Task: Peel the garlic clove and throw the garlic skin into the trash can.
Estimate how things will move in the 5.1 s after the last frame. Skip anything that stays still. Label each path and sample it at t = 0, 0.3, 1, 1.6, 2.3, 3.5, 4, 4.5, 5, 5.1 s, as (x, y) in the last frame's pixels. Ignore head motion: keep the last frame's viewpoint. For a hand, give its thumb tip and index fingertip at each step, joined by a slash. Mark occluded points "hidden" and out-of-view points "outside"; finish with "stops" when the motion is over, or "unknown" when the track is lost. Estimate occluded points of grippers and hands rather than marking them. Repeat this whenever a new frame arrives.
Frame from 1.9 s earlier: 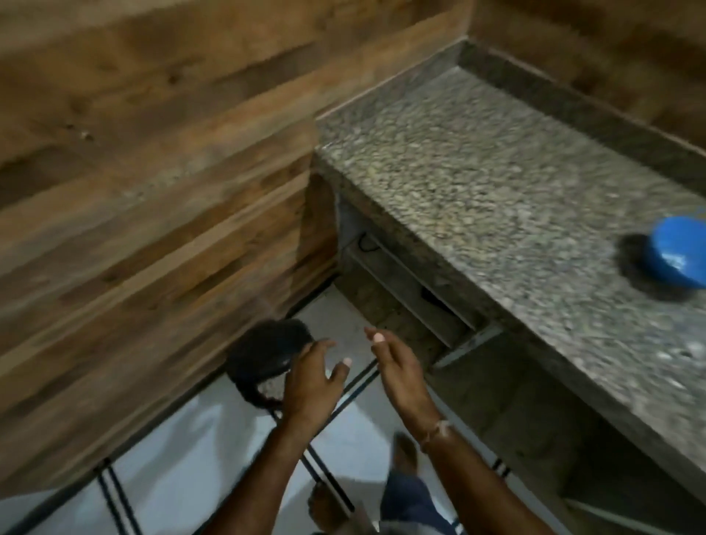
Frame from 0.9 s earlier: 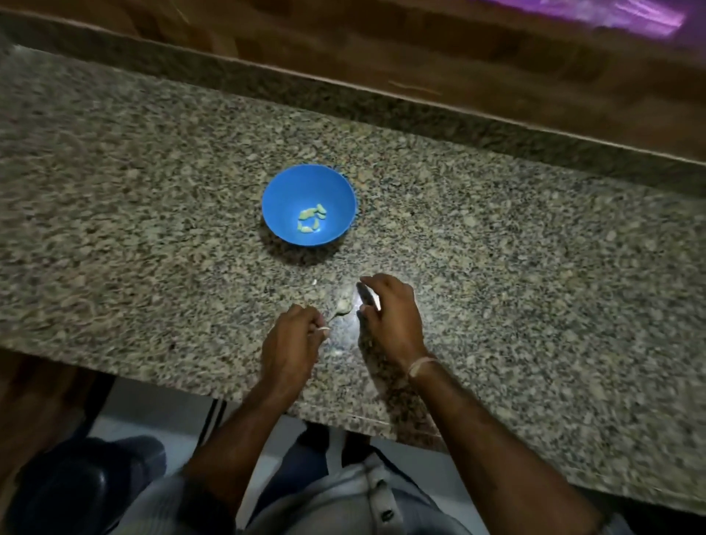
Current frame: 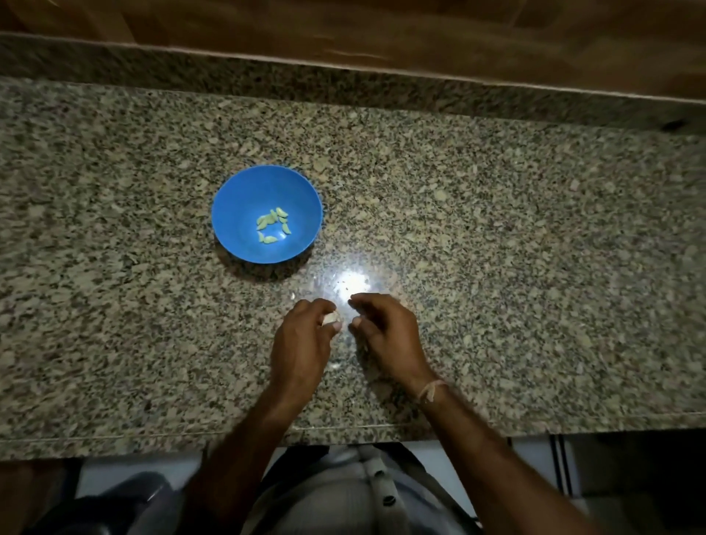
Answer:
garlic bulb: (330, 318) (346, 307) (375, 321) (370, 329) (339, 328) (346, 331) stops
left hand: (336, 324)/(335, 311) (349, 315)/(348, 299) (379, 326)/(374, 308) (366, 327)/(366, 316) (346, 328)/(337, 305) (369, 369)/(360, 350) (370, 359)/(370, 359) (374, 365)/(375, 371) (372, 355)/(378, 376) (378, 357)/(382, 377)
right hand: (356, 316)/(355, 296) (356, 320)/(353, 304) (386, 321)/(379, 322) (379, 325)/(373, 325) (383, 340)/(381, 350) (388, 355)/(387, 360) (377, 356)/(383, 361) (376, 365)/(378, 373) (380, 364)/(386, 377) (380, 360)/(389, 380)

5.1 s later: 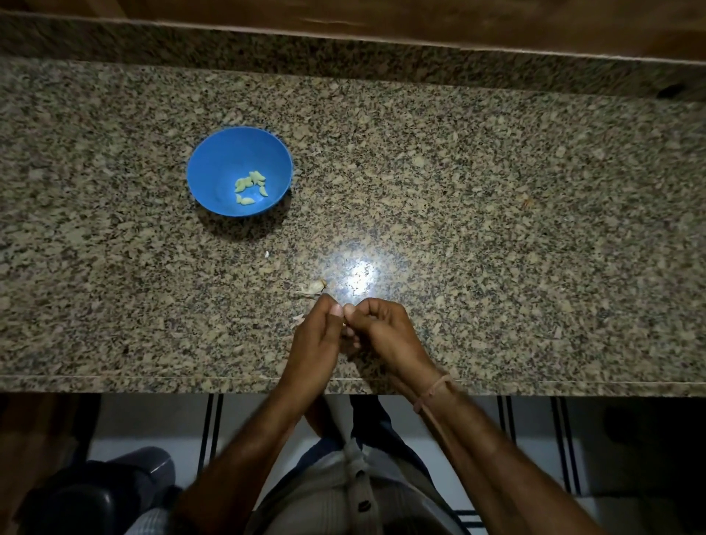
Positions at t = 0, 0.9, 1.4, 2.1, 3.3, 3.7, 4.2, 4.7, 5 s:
garlic clove: (343, 313) (338, 312) (332, 312) (338, 316) (339, 315) (340, 310) (304, 312) (287, 307) (287, 307)
papery garlic skin: hidden hidden hidden hidden hidden hidden (345, 309) (362, 318) (364, 318)
left hand: (340, 304)/(343, 325) (332, 299)/(332, 326) (327, 300)/(335, 327) (334, 310)/(333, 324) (334, 316)/(337, 315) (338, 311)/(338, 307) (300, 312)/(303, 306) (359, 324)/(347, 300) (348, 318)/(350, 317)
right hand: (344, 309)/(349, 327) (346, 300)/(353, 323) (339, 300)/(343, 323) (345, 308)/(349, 329) (348, 299)/(354, 324) (348, 299)/(355, 326) (354, 299)/(360, 322) (376, 313)/(372, 317) (378, 314)/(376, 319)

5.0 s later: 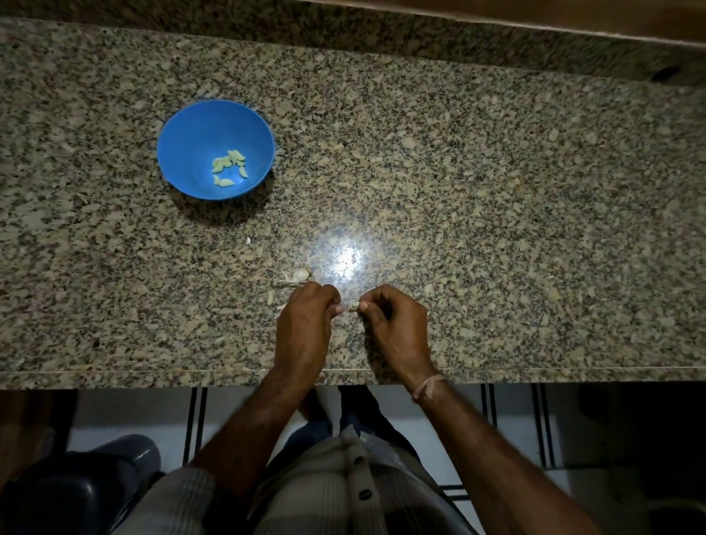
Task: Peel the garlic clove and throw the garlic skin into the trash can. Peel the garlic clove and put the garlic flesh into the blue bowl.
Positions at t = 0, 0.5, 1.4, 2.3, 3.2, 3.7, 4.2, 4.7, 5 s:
garlic clove: (270, 297) hidden hidden hidden hidden hidden hidden (254, 252) (231, 175)
papery garlic skin: (351, 308) (340, 311) outside hidden hidden hidden hidden hidden hidden
left hand: (334, 307)/(336, 307) (309, 305)/(314, 312) outside outside outside (38, 466)/(14, 435) (272, 305)/(260, 298) (245, 245)/(243, 247) (221, 166)/(216, 163)
right hand: (365, 304)/(363, 309) (346, 311)/(344, 314) outside outside outside (57, 476)/(63, 436) (308, 277)/(304, 258) (302, 252)/(295, 235) (303, 246)/(296, 231)

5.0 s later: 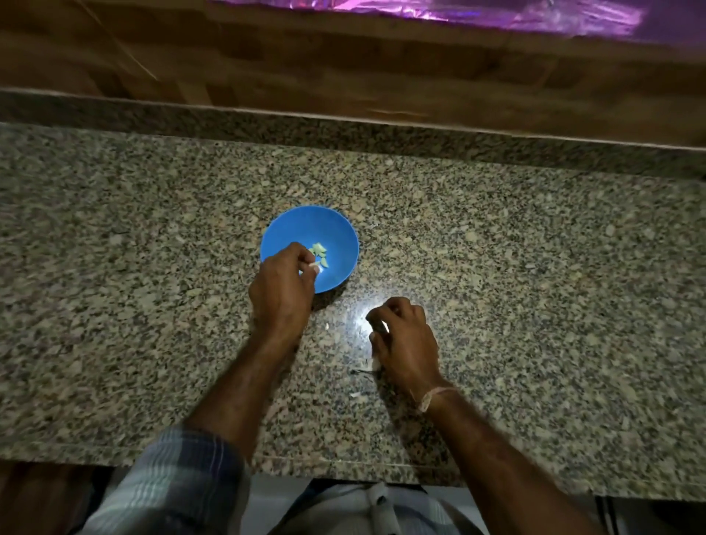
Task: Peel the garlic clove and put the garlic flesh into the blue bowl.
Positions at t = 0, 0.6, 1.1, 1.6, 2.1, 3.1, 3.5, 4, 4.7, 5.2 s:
garlic bulb: (378, 363) (376, 358) (409, 353) (422, 358) (419, 368) (368, 355) (361, 350) stops
left hand: (314, 264)/(310, 262) (379, 363)/(384, 351) (406, 355)/(403, 336) (423, 364)/(418, 344) (418, 373)/(415, 364) (379, 366)/(371, 347) (389, 390)/(385, 382) (387, 376)/(389, 379) (396, 370)/(395, 376) (402, 377)/(398, 390)
right hand: (376, 334)/(370, 319) (412, 348)/(403, 333) (420, 358)/(419, 345) (435, 368)/(431, 355) (435, 372)/(424, 365) (413, 378)/(415, 383) (417, 379)/(410, 385) (397, 382)/(394, 383) (403, 381)/(403, 387) (406, 374)/(410, 384)

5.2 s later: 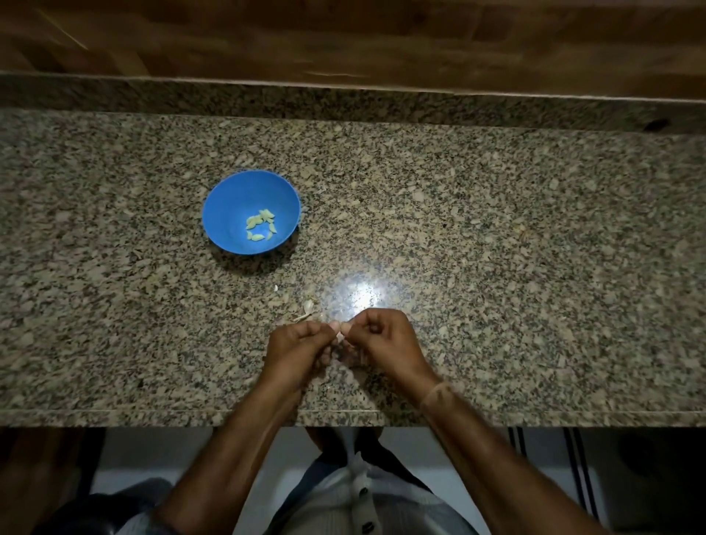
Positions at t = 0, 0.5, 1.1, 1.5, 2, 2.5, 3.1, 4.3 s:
left hand: (341, 325)/(337, 338) (345, 328)/(347, 335) (338, 318)/(343, 337) (342, 322)/(347, 341) (347, 327)/(354, 346) (340, 329)/(353, 344) (337, 330)/(347, 343) (339, 328)/(338, 329)
right hand: (345, 323)/(349, 332) (356, 323)/(364, 332) (354, 320)/(363, 337) (358, 321)/(368, 339) (355, 321)/(366, 337) (351, 323)/(358, 333) (355, 324)/(358, 337) (357, 328)/(352, 323)

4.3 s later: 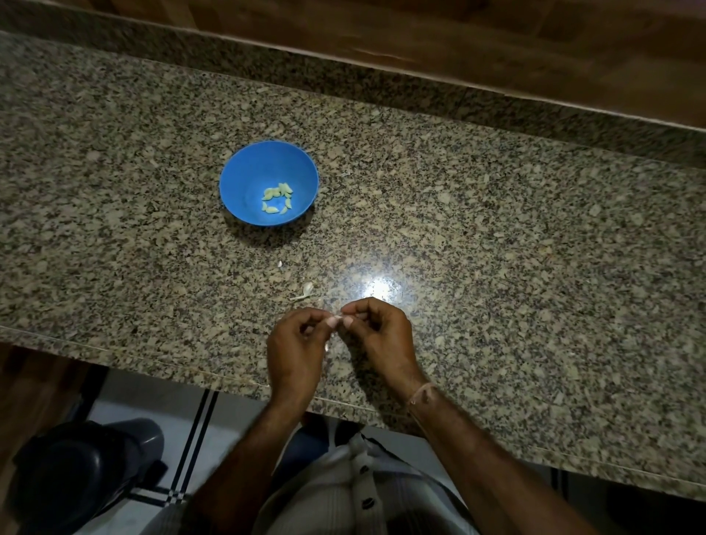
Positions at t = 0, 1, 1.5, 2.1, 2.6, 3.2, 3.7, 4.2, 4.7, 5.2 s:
papery garlic skin: hidden (330, 326) (325, 325) (334, 328) (356, 333) (364, 328) (364, 321) (360, 322) (187, 380) outside
left hand: (332, 316)/(331, 317) (335, 338)/(316, 315) (318, 329)/(321, 326) (326, 329)/(332, 331) (323, 309)/(330, 292) (337, 306)/(340, 308) (296, 330)/(306, 323) (311, 334)/(312, 344) (170, 395)/(176, 397) outside
right hand: (350, 320)/(347, 314) (364, 331)/(352, 310) (332, 326)/(323, 312) (344, 328)/(341, 327) (367, 326)/(363, 332) (369, 326)/(366, 327) (371, 319)/(369, 321) (367, 323)/(364, 326) (190, 379)/(181, 394) outside

